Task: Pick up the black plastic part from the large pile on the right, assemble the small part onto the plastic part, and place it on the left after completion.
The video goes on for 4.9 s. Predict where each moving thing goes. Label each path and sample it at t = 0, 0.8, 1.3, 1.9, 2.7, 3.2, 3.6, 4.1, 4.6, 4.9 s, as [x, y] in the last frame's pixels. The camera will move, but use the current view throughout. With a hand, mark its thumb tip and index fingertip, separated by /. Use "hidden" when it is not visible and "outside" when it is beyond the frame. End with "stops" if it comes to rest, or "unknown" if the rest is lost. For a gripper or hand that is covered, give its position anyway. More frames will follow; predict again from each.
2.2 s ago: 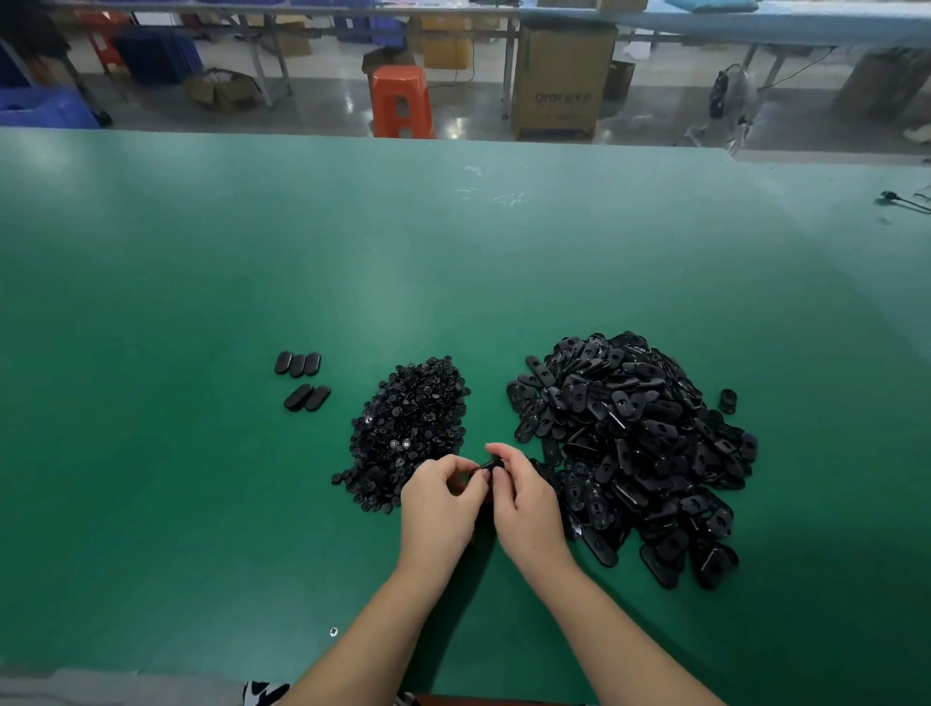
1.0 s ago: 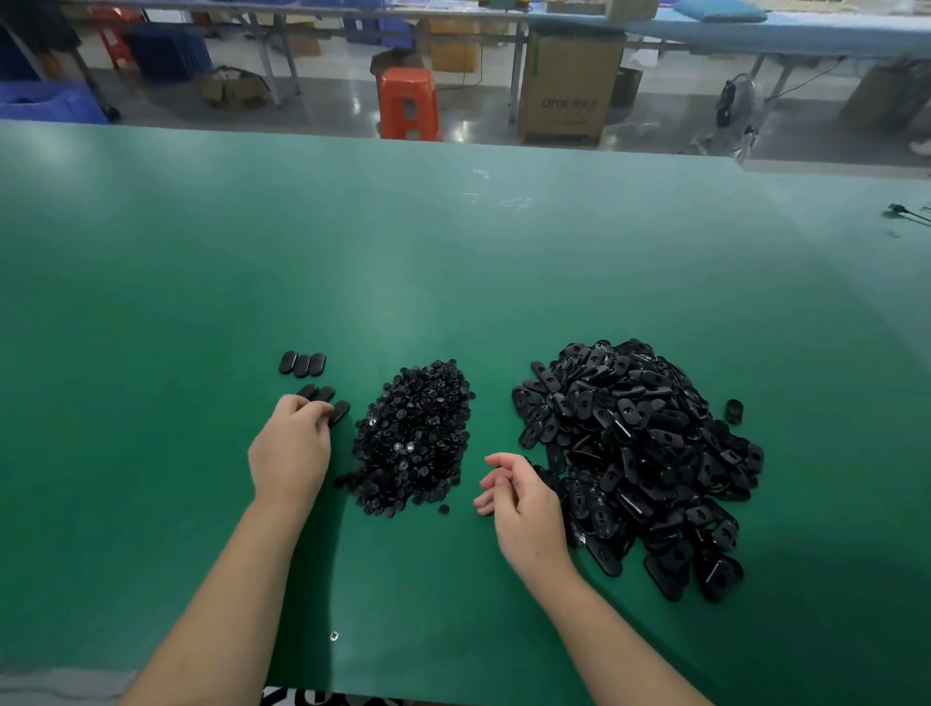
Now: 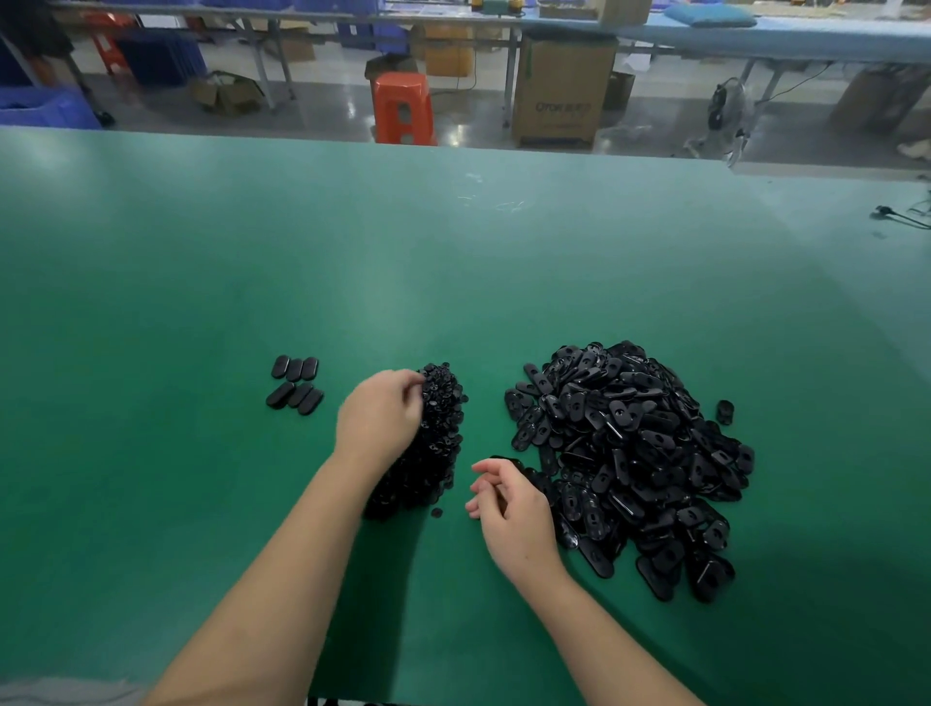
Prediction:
black oval plastic part: [522, 437] [534, 433] [494, 464] [496, 465] [489, 473] [488, 472] [487, 472] [488, 471] stops
small black round insert: hidden hidden hidden hidden hidden [401, 436] [403, 427] [418, 420] [479, 452] [485, 457]
left hand: [411, 384]/[421, 378] [525, 431]/[516, 432] [493, 471]/[484, 467] [484, 471]/[484, 473] [410, 438]/[389, 414] [397, 429]/[397, 435] [394, 424]/[397, 426] [411, 423]/[414, 413] [471, 454]/[476, 457] [477, 463]/[485, 451]
right hand: [485, 486]/[471, 475] [488, 489]/[474, 492] [504, 461]/[487, 486] [496, 477]/[486, 475] [490, 473]/[484, 476] [491, 473]/[484, 473] [489, 473]/[483, 472] [489, 473]/[484, 471] [490, 474]/[486, 469] [492, 475]/[489, 464]

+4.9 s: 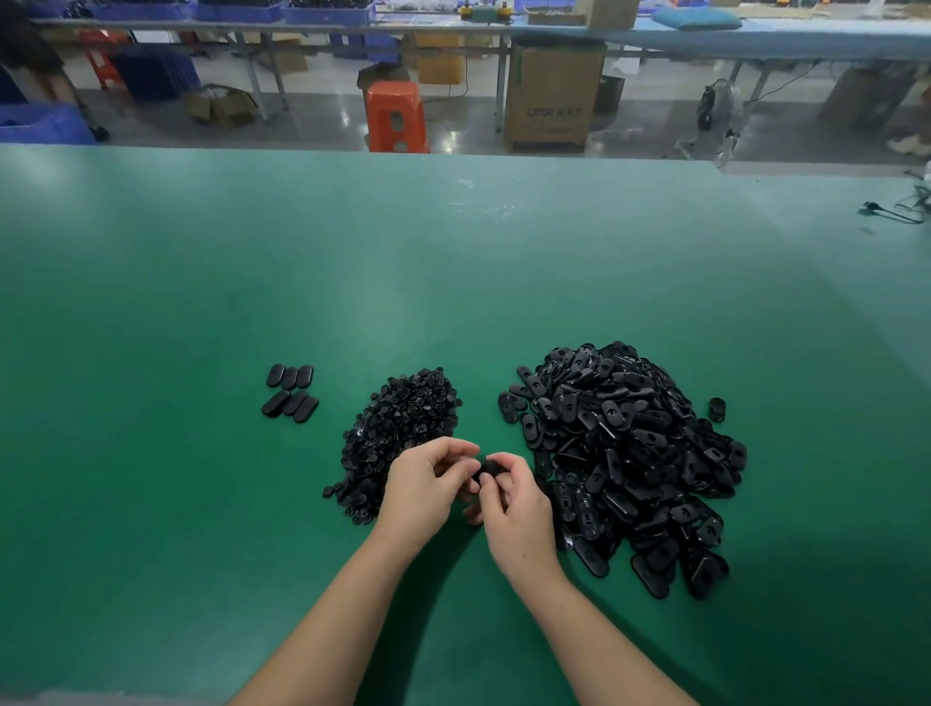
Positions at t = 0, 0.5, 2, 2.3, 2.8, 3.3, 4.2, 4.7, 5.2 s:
left hand: [470, 466]/[479, 454] [466, 466]/[475, 453] [472, 475]/[476, 475] [465, 473]/[469, 473] [471, 464]/[477, 463] [469, 470]/[473, 470] stops

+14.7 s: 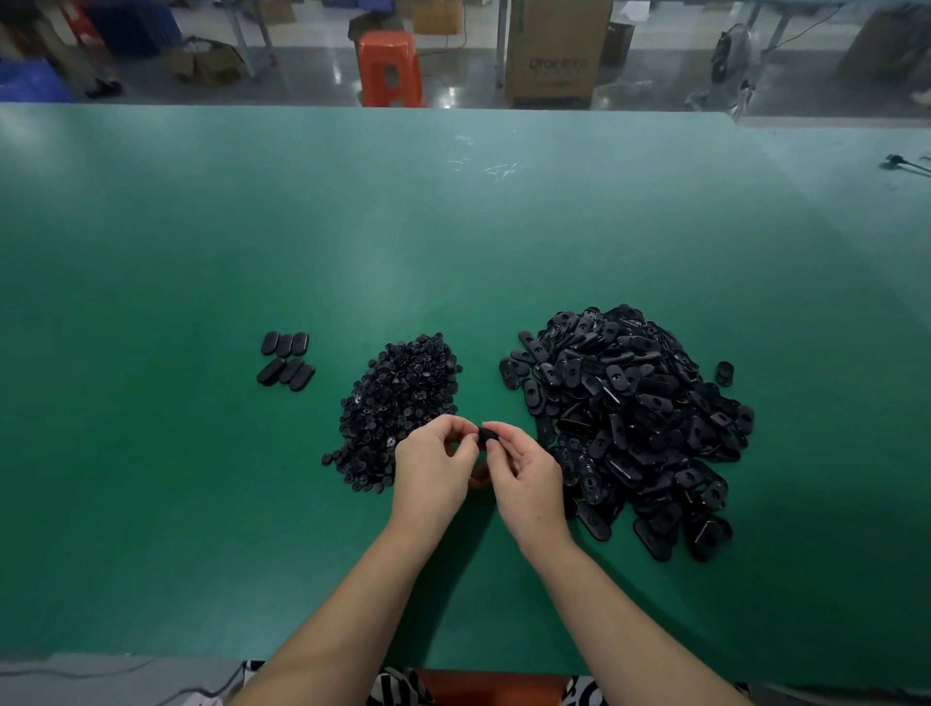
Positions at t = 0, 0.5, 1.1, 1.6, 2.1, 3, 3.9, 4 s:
black oval plastic part: [486, 437] [488, 437] [492, 436] [487, 437] [487, 438] [488, 438] [317, 383] [318, 384]
left hand: [467, 435]/[477, 437] [473, 435]/[476, 426] [476, 441]/[485, 438] [472, 442]/[480, 442] [473, 441]/[481, 442] [473, 442]/[484, 444] [307, 389]/[305, 388] [310, 387]/[307, 386]

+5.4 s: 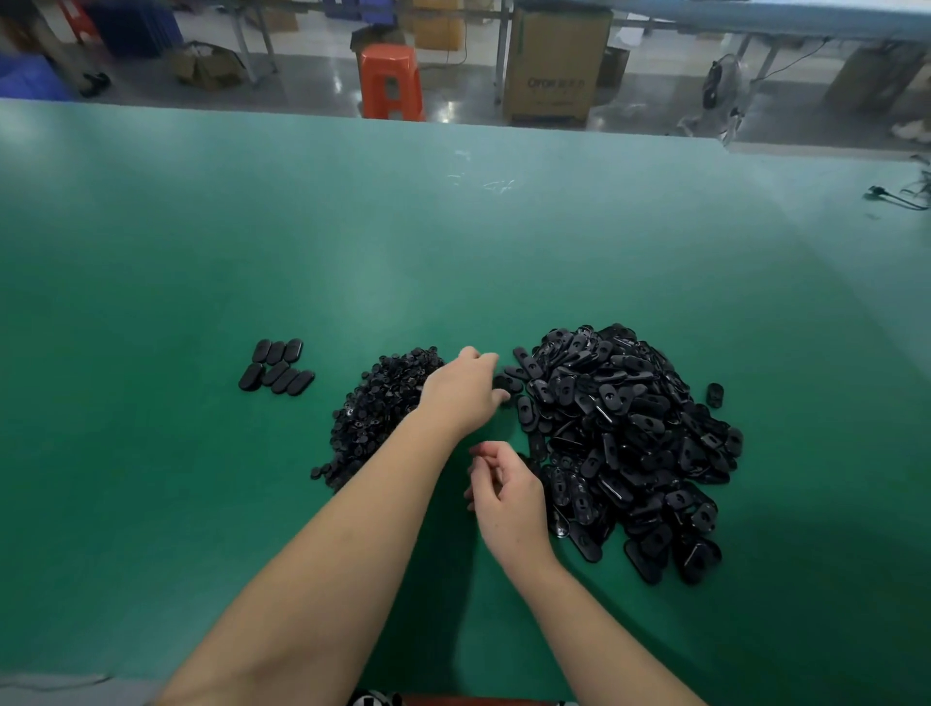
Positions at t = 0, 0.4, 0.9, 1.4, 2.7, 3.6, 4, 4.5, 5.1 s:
black oval plastic part: [503, 386] [509, 383] [501, 379] [485, 440] [476, 456] stops
small black round insert: hidden hidden hidden hidden hidden [398, 414] [394, 411] [446, 413] [464, 438]
left hand: [506, 386]/[491, 361] [509, 391]/[495, 368] [483, 376]/[497, 375] [469, 436]/[484, 433] [398, 411]/[382, 405] [388, 411]/[390, 422] [384, 411]/[387, 418] [437, 417]/[448, 411] [461, 443]/[461, 441]
right hand: [478, 463]/[467, 457] [477, 466]/[466, 456] [480, 455]/[468, 449] [499, 444]/[479, 468] [487, 453]/[477, 442] stops

